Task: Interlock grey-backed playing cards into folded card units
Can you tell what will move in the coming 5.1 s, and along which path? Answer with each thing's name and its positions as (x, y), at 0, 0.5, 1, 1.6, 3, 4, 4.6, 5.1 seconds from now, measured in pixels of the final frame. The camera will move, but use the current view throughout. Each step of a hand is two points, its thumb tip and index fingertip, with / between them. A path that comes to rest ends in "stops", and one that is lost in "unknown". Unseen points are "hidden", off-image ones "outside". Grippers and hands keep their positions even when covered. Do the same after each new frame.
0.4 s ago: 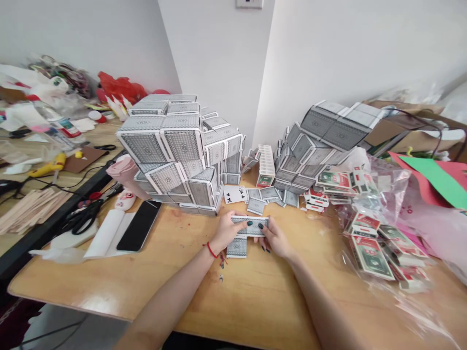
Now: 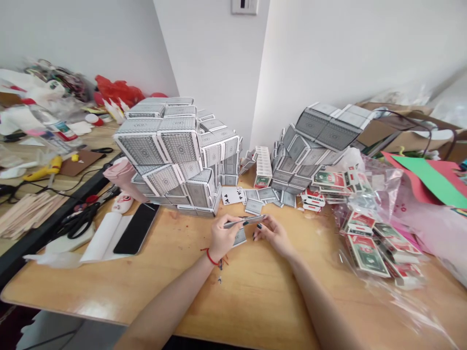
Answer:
interlocked grey-backed card unit: (244, 226) (254, 218) (246, 218) (244, 223) stops
left hand: (243, 224)/(241, 223) (246, 238)/(244, 215) (249, 227)/(247, 219) (248, 227)/(245, 221) (248, 226)/(246, 218) (248, 226)/(245, 224) (248, 225)/(246, 222) (245, 220)/(245, 215)
right hand: (261, 227)/(258, 222) (269, 220)/(267, 214) (264, 223)/(264, 221) (261, 223)/(260, 229) (262, 220)/(250, 214) (261, 225)/(257, 233) (260, 224)/(257, 232) (260, 223)/(254, 223)

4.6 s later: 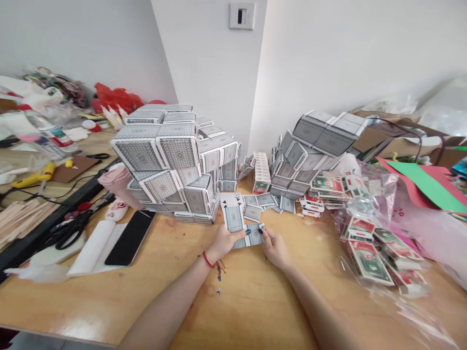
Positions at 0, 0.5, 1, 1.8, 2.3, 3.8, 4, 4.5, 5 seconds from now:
interlocked grey-backed card unit: (242, 229) (241, 229) (252, 223) (268, 215) (266, 210) stops
clubs playing card: (231, 198) (231, 198) (231, 198) (237, 205) (243, 218) stops
left hand: (247, 233)/(245, 229) (244, 227)/(244, 222) (236, 220)/(237, 206) (234, 215)/(240, 214) (245, 230)/(241, 228) (243, 226)/(243, 209) stops
right hand: (260, 231)/(257, 239) (260, 230)/(253, 230) unknown

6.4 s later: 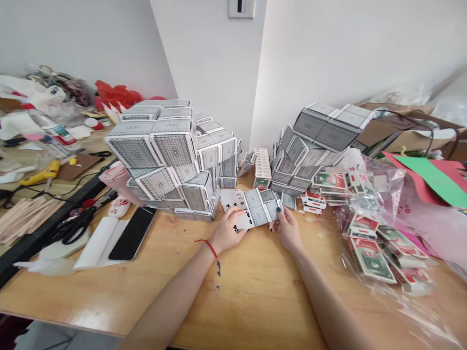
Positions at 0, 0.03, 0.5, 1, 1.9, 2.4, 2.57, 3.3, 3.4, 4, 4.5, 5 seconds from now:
interlocked grey-backed card unit: (262, 208) (262, 208) (262, 209) (262, 209) (263, 208) (260, 209) (261, 208) (259, 215) (259, 216) (258, 216) (258, 216) (252, 219)
clubs playing card: (242, 220) (242, 220) (242, 221) (244, 220) (244, 219) (242, 221) (242, 219) (236, 221) (236, 222) (236, 223) (236, 220) (232, 219)
left hand: (244, 229)/(248, 212) (243, 229)/(247, 212) (242, 229)/(245, 214) (242, 229)/(245, 220) (243, 229)/(242, 222) (245, 230)/(239, 228) (248, 229)/(243, 221) (243, 216)/(241, 220) (243, 216)/(240, 220) (244, 217)/(241, 223) (250, 222)/(245, 224) (243, 221)/(237, 224)
right hand: (279, 211)/(276, 210) (279, 211)/(275, 210) (277, 212)/(275, 211) (279, 212)/(276, 209) (280, 211)/(277, 208) (277, 213)/(275, 210) (278, 212)/(276, 210) (274, 216)/(272, 211) (273, 217)/(272, 213) (272, 218)/(271, 216) (268, 220)/(268, 216) (256, 237)/(256, 217)

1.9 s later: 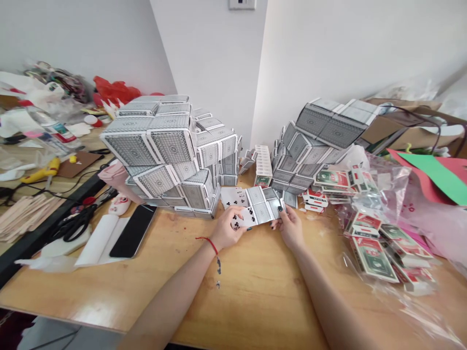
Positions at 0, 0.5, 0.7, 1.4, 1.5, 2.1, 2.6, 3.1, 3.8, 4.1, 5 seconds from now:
interlocked grey-backed card unit: (263, 206) (261, 207) (262, 206) (260, 213) (260, 214) (259, 215) (258, 214) (252, 217) stops
clubs playing card: (244, 218) (243, 219) (242, 217) (237, 219) (237, 220) (236, 221) (236, 218) (232, 218) (234, 216) (235, 216) (238, 218)
left hand: (243, 227)/(242, 221) (245, 228)/(240, 226) (248, 227)/(243, 219) (243, 214)/(241, 218) (243, 214)/(240, 219) (244, 215)/(241, 221) (250, 220)/(245, 222) (243, 219)/(237, 222) (247, 220)/(242, 222) (248, 219)/(246, 220) (240, 214)/(238, 220)
right hand: (281, 210)/(278, 206) (278, 211)/(275, 208) (279, 211)/(277, 208) (274, 215)/(273, 209) (273, 215)/(272, 212) (272, 216)/(272, 214) (269, 219)/(269, 214) (257, 235)/(257, 215) (256, 238)/(259, 219) stops

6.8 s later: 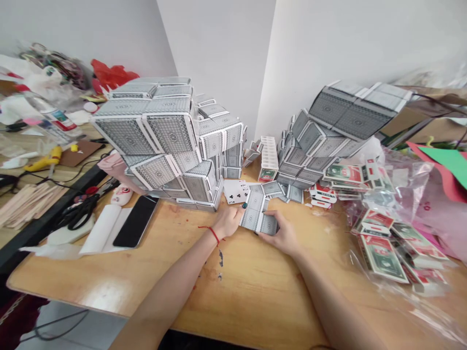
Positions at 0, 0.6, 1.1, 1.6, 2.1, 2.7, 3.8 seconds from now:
interlocked grey-backed card unit: (258, 213) (259, 212) (258, 212) (260, 210) (260, 223) stops
right hand: (260, 233)/(265, 216) (261, 232)/(265, 215) (260, 232)/(265, 215) (261, 225)/(265, 214) (259, 226)/(253, 227) (260, 225)/(253, 227) (260, 229)/(255, 236)

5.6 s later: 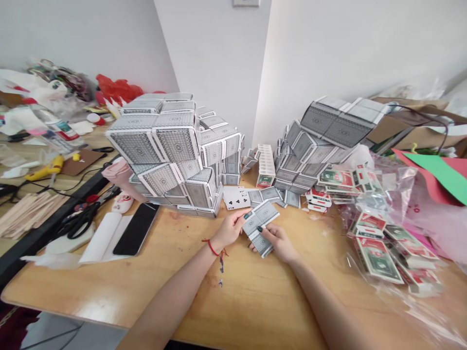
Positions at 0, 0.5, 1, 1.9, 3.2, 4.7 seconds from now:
interlocked grey-backed card unit: (260, 227) (266, 221) (266, 221) (273, 216) (243, 214) (247, 224)
clubs playing card: (236, 197) (236, 197) (237, 196) (250, 209) (279, 213) (274, 224)
left hand: (247, 218)/(253, 211) (238, 214)/(245, 204) (242, 213)/(245, 206) (253, 223)/(263, 220) (236, 205)/(235, 198) (251, 222)/(244, 210)
right hand: (261, 229)/(256, 234) (266, 225)/(259, 227) (266, 224)/(259, 227) (274, 219)/(268, 216) (284, 216)/(284, 208) (276, 221)/(274, 216)

